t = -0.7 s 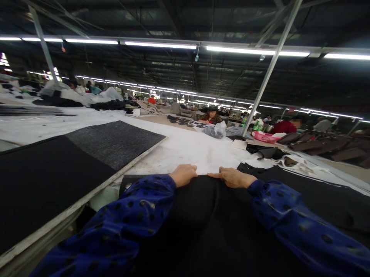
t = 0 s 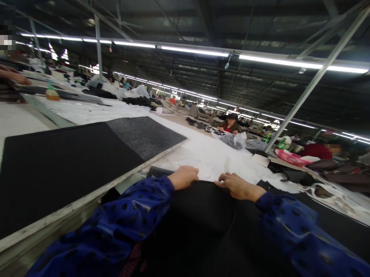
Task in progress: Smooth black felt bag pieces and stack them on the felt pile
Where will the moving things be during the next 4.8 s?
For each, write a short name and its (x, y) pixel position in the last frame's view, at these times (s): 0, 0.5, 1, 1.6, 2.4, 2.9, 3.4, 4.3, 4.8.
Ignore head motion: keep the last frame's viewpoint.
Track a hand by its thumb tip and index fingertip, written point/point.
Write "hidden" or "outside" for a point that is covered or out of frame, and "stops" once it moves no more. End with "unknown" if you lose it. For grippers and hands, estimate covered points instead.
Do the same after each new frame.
black felt bag piece: (205, 229) (190, 226) (179, 221) (174, 223) (203, 221) (210, 215) (242, 222) (218, 223) (213, 225)
left hand: (193, 179)/(197, 183) (179, 176)/(182, 181) (163, 172)/(169, 178) (160, 172)/(166, 175) (156, 171)/(164, 172) (163, 165)/(170, 168) (188, 178)/(194, 180) (181, 176)/(184, 181) (178, 176)/(181, 178)
right hand: (232, 189)/(217, 188) (221, 187)/(203, 183) unknown

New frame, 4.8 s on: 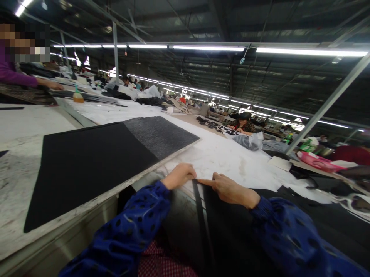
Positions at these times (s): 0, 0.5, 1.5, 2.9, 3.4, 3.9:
black felt bag piece: (240, 235) (234, 230) (272, 244) (274, 204) stops
black felt bag piece: (87, 168) (87, 168) (87, 168) (83, 166) (85, 164) (90, 149)
left hand: (192, 176)/(196, 179) (191, 176)/(194, 180) (196, 177)/(195, 181) (148, 160)/(149, 160) (144, 155)/(146, 157) (78, 133)/(80, 140)
right hand: (218, 188)/(198, 179) (216, 187)/(197, 179) (303, 210)/(313, 221) unknown

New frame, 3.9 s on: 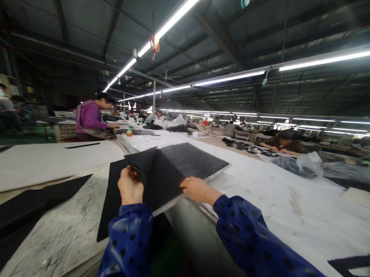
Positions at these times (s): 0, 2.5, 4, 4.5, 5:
black felt bag piece: (142, 177) outside outside outside outside
left hand: (136, 165)/(136, 170) (218, 195)/(213, 195) (309, 233)/(317, 234) (309, 233)/(317, 235) (309, 234)/(321, 241)

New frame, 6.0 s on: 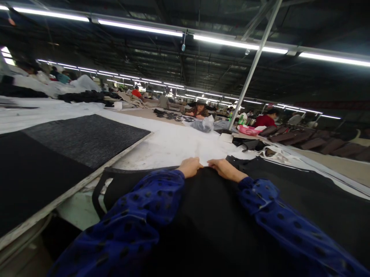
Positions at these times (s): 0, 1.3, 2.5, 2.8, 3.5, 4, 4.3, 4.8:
black felt bag piece: (208, 222) (192, 218) (172, 221) (168, 221) (166, 218) (183, 212) (213, 200) (197, 211)
left hand: (197, 167)/(203, 168) (175, 169)/(179, 173) (141, 171)/(149, 175) (127, 172)/(136, 175) (127, 171)/(137, 174) (129, 168)/(138, 171) (157, 169)/(163, 172) (158, 173)/(162, 176)
right hand: (214, 166)/(206, 165) (205, 170)/(195, 172) (184, 172)/(168, 173) (179, 172)/(163, 174) (170, 166)/(160, 165) (214, 168)/(210, 158) (238, 155)/(229, 148) (177, 176)/(164, 173)

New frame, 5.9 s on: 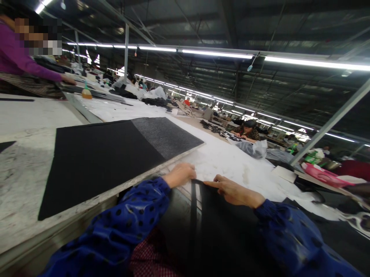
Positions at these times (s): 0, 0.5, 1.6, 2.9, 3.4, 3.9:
black felt bag piece: (237, 235) (234, 234) (232, 233) hidden (285, 217) (285, 217)
black felt bag piece: (98, 162) (98, 162) (98, 162) (93, 158) (92, 157) (92, 146)
left hand: (193, 175)/(194, 180) (193, 175)/(194, 179) (188, 172)/(192, 174) (154, 158)/(153, 158) (147, 150)/(149, 151) (71, 124)/(78, 126)
right hand: (222, 191)/(203, 184) (215, 187)/(195, 186) (207, 184)/(191, 178) unknown

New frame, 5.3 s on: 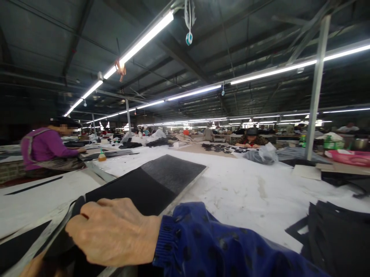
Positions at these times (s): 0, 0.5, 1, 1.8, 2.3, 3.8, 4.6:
black felt bag piece: hidden (145, 245) (266, 253) outside outside outside outside

